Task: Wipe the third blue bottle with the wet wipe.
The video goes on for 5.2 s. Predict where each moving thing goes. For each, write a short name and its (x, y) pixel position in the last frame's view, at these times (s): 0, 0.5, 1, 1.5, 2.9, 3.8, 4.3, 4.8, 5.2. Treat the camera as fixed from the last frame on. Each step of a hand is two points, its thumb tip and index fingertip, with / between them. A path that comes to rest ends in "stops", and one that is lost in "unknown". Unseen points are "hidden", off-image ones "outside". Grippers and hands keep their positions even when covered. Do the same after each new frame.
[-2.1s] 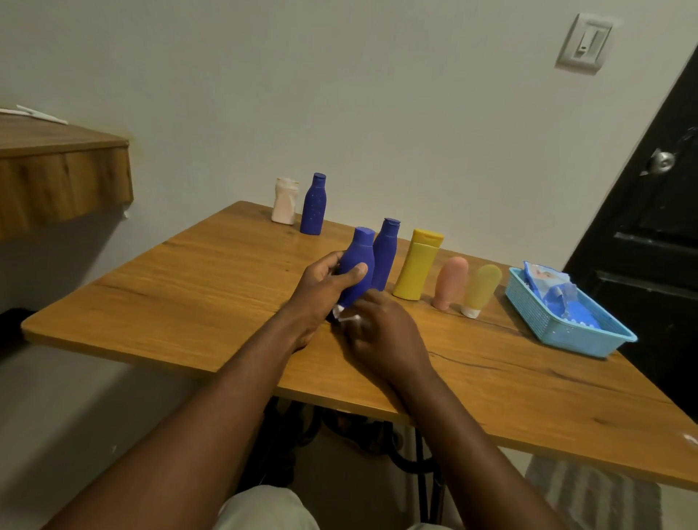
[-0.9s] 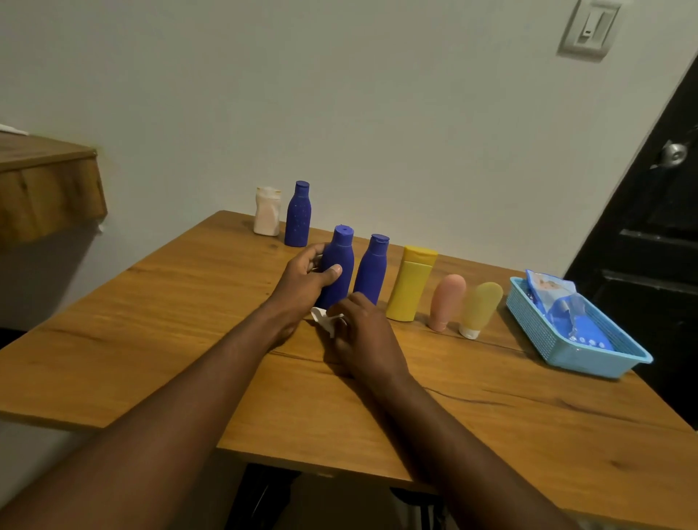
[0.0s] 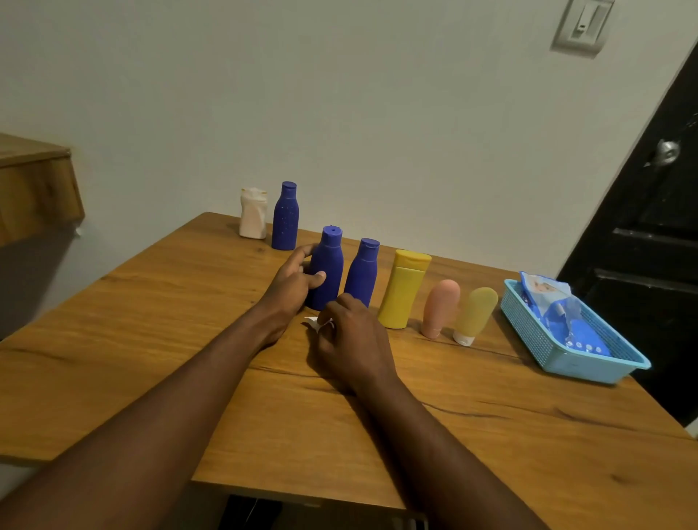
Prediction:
blue plastic bottle: (286, 217) (286, 217) (286, 217) (286, 217) (295, 308) (295, 311) (303, 300) (319, 313) (319, 311)
white wet wipe: (316, 322) (309, 321) (298, 236) (290, 166) (302, 268) (305, 283) (297, 336) (341, 289) (323, 280)
left hand: (319, 276)/(324, 247) (295, 277)/(292, 239) (265, 221)/(266, 197) (279, 180)/(278, 163) (298, 262)/(300, 234) (292, 298)/(308, 296) (297, 305)/(304, 281) (317, 335)/(319, 284) (315, 343)/(320, 292)
right hand: (311, 322)/(316, 317) (304, 329)/(306, 318) (265, 263)/(246, 247) (299, 167)/(290, 151) (310, 292)/(305, 274) (312, 320)/(314, 284) (292, 353)/(294, 338) (344, 317)/(345, 288) (322, 337)/(331, 287)

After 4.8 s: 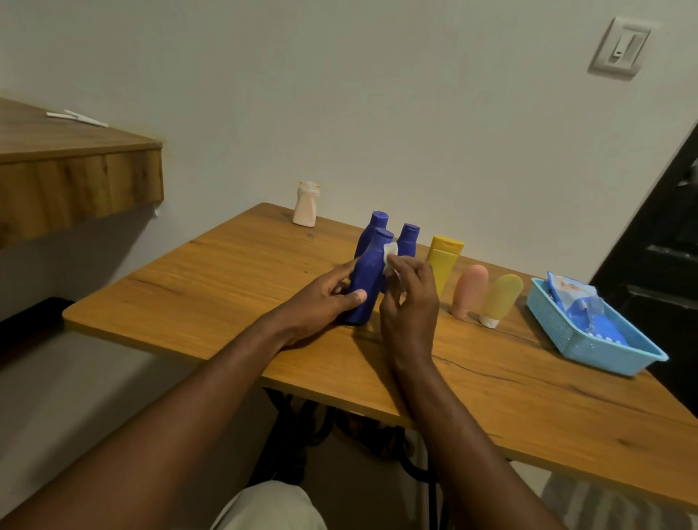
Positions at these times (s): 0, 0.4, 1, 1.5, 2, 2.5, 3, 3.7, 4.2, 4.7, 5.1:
blue plastic bottle: (366, 279) (367, 277) (362, 278) (338, 266) (336, 271) (336, 273) (337, 273) (331, 271) (334, 274) (332, 272) (331, 269)
white wet wipe: (389, 256) (376, 247) (376, 266) (334, 311) (339, 299) (348, 305) (352, 304) (342, 307) (346, 310) (357, 313) (334, 313)
left hand: (366, 292)/(370, 253) (364, 298)/(370, 259) (363, 287)/(361, 249) (338, 262)/(329, 248) (340, 265)/(325, 251) (341, 264)/(327, 252) (340, 264)/(326, 252) (336, 264)/(320, 254) stops
right hand: (390, 279)/(392, 255) (371, 293)/(381, 253) (371, 294)/(375, 265) (340, 311)/(336, 310) (340, 310)/(342, 295) (344, 310)/(350, 301) (351, 305)/(353, 303) (340, 316)/(340, 304) (347, 317)/(346, 306) (351, 318)/(349, 311) (331, 322)/(325, 300)

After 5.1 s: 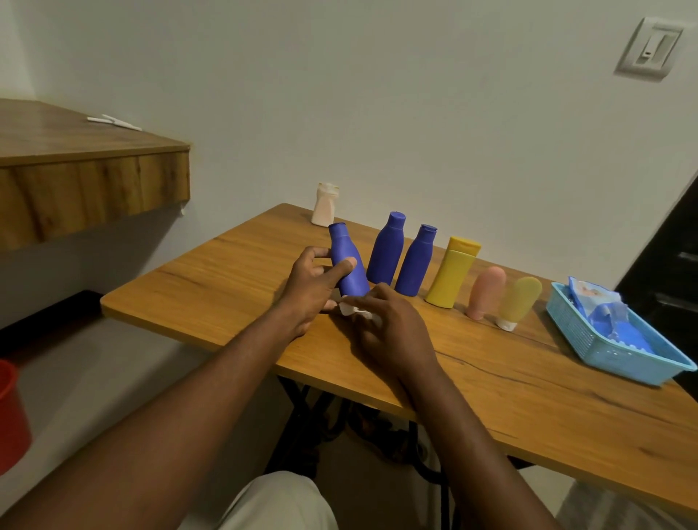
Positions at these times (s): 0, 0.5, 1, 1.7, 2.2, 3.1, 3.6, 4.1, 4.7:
blue plastic bottle: (348, 266) (366, 278) (372, 278) (372, 278) (371, 279) (376, 281) stops
white wet wipe: (350, 308) (377, 294) (391, 276) (364, 267) (367, 263) (392, 247) (404, 251) (383, 235) (393, 243)
left hand: (354, 260)/(338, 250) (375, 277)/(368, 255) (379, 285)/(371, 249) (365, 298)/(379, 261) (367, 297)/(377, 258) (379, 298)/(377, 258) (381, 297)/(376, 257) (379, 301)/(381, 272) (379, 301)/(383, 277)
right hand: (347, 317)/(341, 296) (380, 302)/(373, 292) (393, 276)/(393, 259) (367, 295)/(358, 274) (373, 292)/(364, 268) (396, 261)/(396, 246) (407, 260)/(406, 244) (395, 264)/(386, 237) (406, 261)/(398, 236)

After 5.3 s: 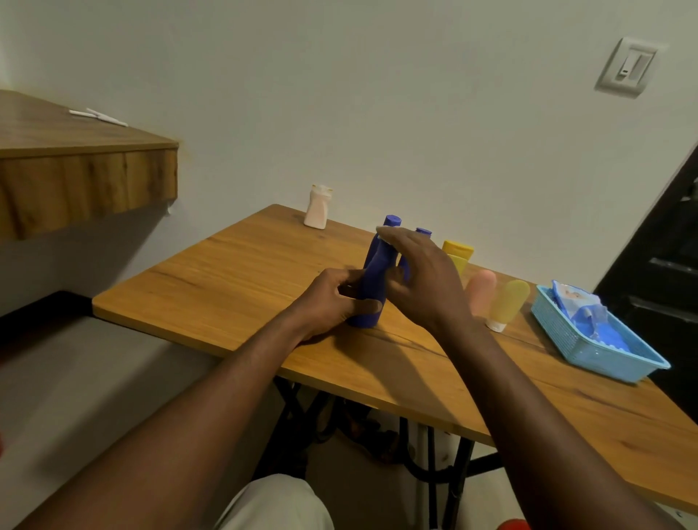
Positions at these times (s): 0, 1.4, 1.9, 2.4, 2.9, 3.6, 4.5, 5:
white wet wipe: hidden (401, 254) (389, 238) (386, 238) (391, 234) (394, 244) (388, 286) (382, 281)
left hand: (378, 302)/(381, 278) (376, 303)/(380, 287) (376, 303)/(379, 285) (376, 304)/(381, 285) (377, 304)/(379, 282) (378, 305)/(380, 285) (375, 291)/(376, 265) (367, 271)/(372, 269)
right hand: (388, 275)/(381, 230) (389, 274)/(396, 250) (386, 279)/(388, 263) (382, 282)/(384, 260) (391, 286)/(391, 258) (390, 260)/(399, 243) (390, 283)/(390, 276) (380, 294)/(380, 283)

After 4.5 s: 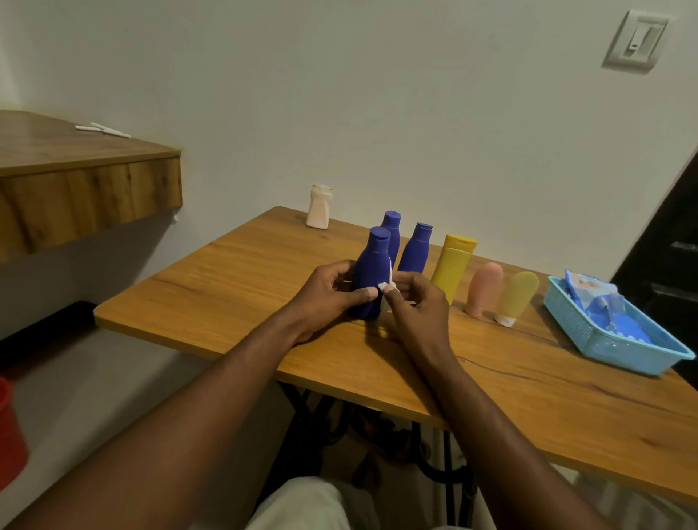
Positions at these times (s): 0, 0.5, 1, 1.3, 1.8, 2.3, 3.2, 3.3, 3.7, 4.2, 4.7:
blue plastic bottle: (371, 275) (366, 274) (371, 276) (367, 276) (363, 278) (362, 286) (356, 270) (356, 270) (352, 268) (347, 267) (347, 271)
white wet wipe: (387, 284) (381, 279) (390, 290) (379, 291) (363, 299) (385, 251) (336, 301) (335, 302) (337, 298) (345, 303) (348, 305)
left hand: (375, 290)/(374, 263) (366, 270)/(371, 268) (367, 272)/(374, 266) (369, 273)/(368, 253) (368, 271)/(374, 261) (360, 265)/(378, 276) (346, 258)/(366, 278) (347, 258)/(366, 278) (343, 252)/(365, 275) (331, 248)/(357, 268) (337, 242)/(356, 265)
right hand: (389, 281)/(390, 274) (379, 293)/(379, 282) (390, 295)/(387, 291) (378, 296)/(378, 292) (356, 316)/(354, 305) (386, 276)/(385, 251) (326, 327)/(325, 307) (327, 327)/(326, 309) (324, 329)/(329, 304) (340, 317)/(340, 304) (345, 311)/(345, 303)

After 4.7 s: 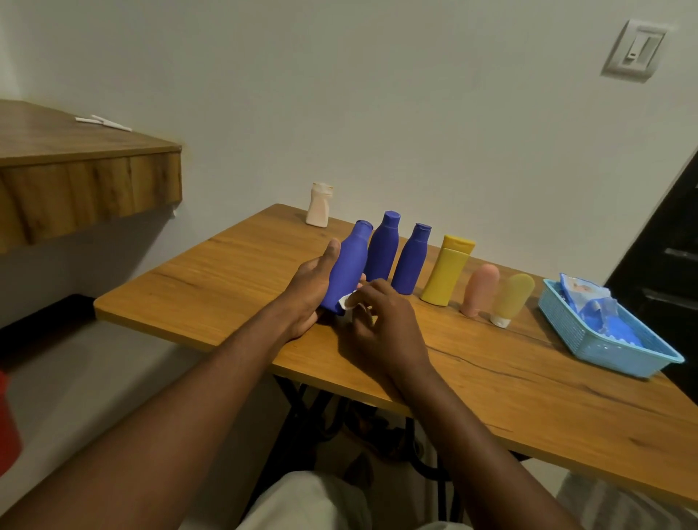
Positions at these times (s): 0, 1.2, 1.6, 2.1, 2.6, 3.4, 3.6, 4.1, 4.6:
blue plastic bottle: (347, 269) (357, 288) (353, 289) (349, 289) (352, 292) stops
white wet wipe: (348, 303) (382, 257) (381, 264) (370, 254) (373, 253) (373, 257) (382, 245) (382, 251) (400, 246)
left hand: (337, 240)/(356, 264) (374, 277)/(377, 274) (371, 273)/(376, 273) (369, 266)/(367, 243) (372, 274)/(369, 246) (373, 278)/(368, 248) (374, 280)/(372, 251) (376, 282)/(374, 252) (377, 280)/(374, 257)
right hand: (345, 309)/(344, 301) (375, 299)/(380, 247) (371, 293)/(376, 257) (362, 304)/(372, 247) (374, 291)/(374, 248) (385, 299)/(378, 252) (379, 294)/(384, 239) (369, 293)/(380, 248) (405, 254)/(408, 248)

